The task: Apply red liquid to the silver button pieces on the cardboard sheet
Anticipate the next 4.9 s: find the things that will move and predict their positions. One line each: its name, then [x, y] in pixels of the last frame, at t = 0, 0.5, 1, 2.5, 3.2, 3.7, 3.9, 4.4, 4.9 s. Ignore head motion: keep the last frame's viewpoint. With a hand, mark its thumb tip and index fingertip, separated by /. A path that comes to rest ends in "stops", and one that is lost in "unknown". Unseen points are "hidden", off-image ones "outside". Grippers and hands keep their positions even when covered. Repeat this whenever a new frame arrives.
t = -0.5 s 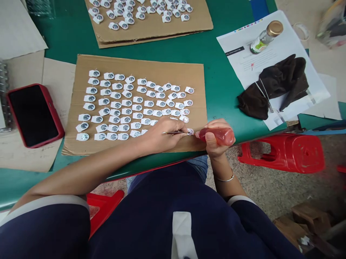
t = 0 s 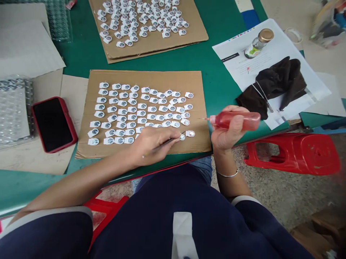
squeeze bottle of red liquid: [234, 121] [213, 123] [201, 127] [195, 127] [199, 127] [201, 127] [200, 129] [209, 143] [205, 142]
thin metal pick with yellow end: [161, 146] hidden hidden [174, 174] [174, 172] [174, 171] [173, 170] [167, 153] [167, 155]
right hand: [237, 118]/[233, 111] [213, 124]/[212, 116] [194, 130]/[198, 121] [183, 127]/[188, 124] [187, 126]/[193, 122] [187, 127]/[194, 125] [187, 128]/[193, 126] [198, 144]/[207, 134] [193, 139]/[202, 133]

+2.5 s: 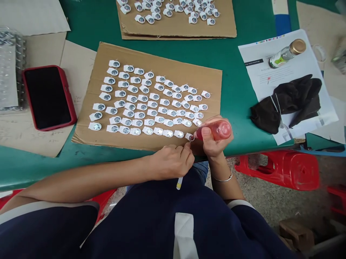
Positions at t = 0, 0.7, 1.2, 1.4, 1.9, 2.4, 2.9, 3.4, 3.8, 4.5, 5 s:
squeeze bottle of red liquid: [215, 131] [219, 131] [220, 132] [220, 134] [228, 151] [222, 148] [222, 146] stops
thin metal pick with yellow end: [182, 175] [182, 173] [182, 172] [181, 171] [177, 151] [176, 153] [176, 153] [176, 152] [175, 150] [176, 149] [174, 146]
left hand: [189, 156]/[190, 151] [189, 155]/[191, 151] [189, 154]/[190, 151] [189, 154]/[190, 150] [182, 148]/[187, 149] [182, 148]/[186, 149] [183, 148]/[187, 150] [182, 147]/[187, 149] [183, 146]/[187, 149] stops
right hand: [202, 129]/[207, 126] [206, 128]/[212, 125] [206, 129]/[213, 128] [205, 130]/[212, 129] [217, 149]/[226, 141] [210, 143]/[220, 139] [209, 141]/[219, 137] [209, 142]/[218, 138] [208, 143]/[217, 139] [209, 144]/[216, 139] [207, 144]/[214, 138]

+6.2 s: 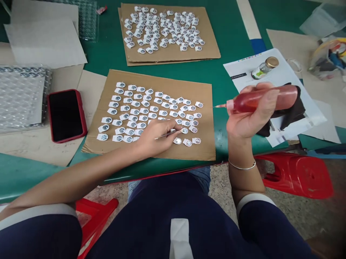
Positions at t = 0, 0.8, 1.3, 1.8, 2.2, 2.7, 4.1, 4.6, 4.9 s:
squeeze bottle of red liquid: [261, 100] [215, 105] [197, 112] [195, 114] [195, 113] [196, 112] [196, 111] [231, 115] [217, 136]
thin metal pick with yellow end: [168, 134] [174, 148] [181, 159] [181, 161] [181, 161] [181, 161] [180, 160] [175, 134] [171, 131]
left hand: [179, 133]/[180, 132] [174, 142]/[181, 141] [183, 145]/[184, 144] [184, 146]/[183, 144] [183, 145]/[183, 144] [184, 146]/[183, 144] [184, 144]/[184, 142] [178, 133]/[182, 136] [179, 131]/[181, 133]
right hand: [273, 91]/[259, 87] [211, 101]/[209, 103] [185, 114]/[189, 115] [183, 117]/[188, 115] [183, 115]/[187, 114] [184, 113]/[188, 113] [182, 115]/[189, 114] [224, 113]/[234, 99] [210, 136]/[215, 129]

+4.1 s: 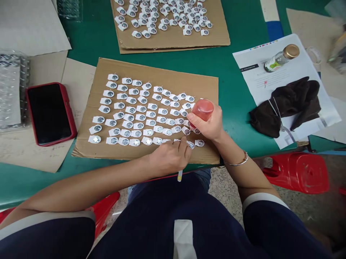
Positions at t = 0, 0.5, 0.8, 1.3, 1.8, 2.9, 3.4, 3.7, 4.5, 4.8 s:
squeeze bottle of red liquid: [201, 112] [247, 121] [225, 142] [215, 142] [215, 141] [212, 143] [210, 142] [209, 142] [217, 143] [291, 84]
thin metal pick with yellow end: [182, 166] [176, 137] [172, 133] [171, 132] [171, 132] [171, 130] [171, 130] [171, 129] [171, 128] [160, 113]
left hand: [186, 148]/[186, 146] [180, 136]/[184, 139] [181, 134]/[183, 136] [180, 135]/[184, 135] [179, 134]/[184, 135] [179, 133]/[183, 136] [179, 133]/[184, 135] [179, 133]/[183, 135] [180, 133]/[184, 135] [181, 117]/[181, 116]
right hand: [185, 117]/[193, 115] [240, 120]/[252, 100] [218, 142]/[223, 134] [204, 140]/[212, 133] [203, 138]/[211, 132] [200, 140]/[208, 134] [199, 141]/[207, 134] [196, 142]/[205, 134] [210, 143]/[216, 134] [317, 68]/[277, 73]

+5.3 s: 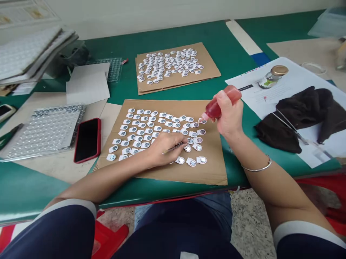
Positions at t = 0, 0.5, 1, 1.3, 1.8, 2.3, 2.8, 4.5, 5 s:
squeeze bottle of red liquid: [221, 103] [229, 102] [208, 114] [199, 121] [197, 123] [197, 122] [197, 121] [226, 121] [219, 146]
thin metal pick with yellow end: [175, 147] [176, 150] [181, 163] [186, 173] [186, 173] [186, 173] [186, 173] [177, 139] [175, 139]
left hand: [185, 144]/[188, 144] [182, 147]/[187, 148] [183, 152]/[186, 153] [188, 155]/[189, 155] [188, 155]/[188, 156] [188, 155]/[188, 156] [188, 154]/[189, 155] [186, 141]/[188, 143] [186, 141]/[187, 144]
right hand: [218, 94]/[217, 103] [232, 95]/[219, 102] [197, 112]/[203, 114] [187, 121]/[195, 121] [185, 124]/[191, 123] [185, 123]/[192, 121] [185, 122]/[193, 120] [216, 125]/[222, 113] [208, 145]/[216, 140]

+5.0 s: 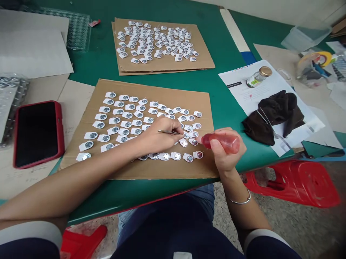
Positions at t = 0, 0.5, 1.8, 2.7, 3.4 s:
squeeze bottle of red liquid: [221, 142] [216, 140] [214, 141] [213, 141] [211, 141]
right hand: [210, 140]/[217, 135] [204, 138]/[213, 133] [203, 139]/[211, 134] stops

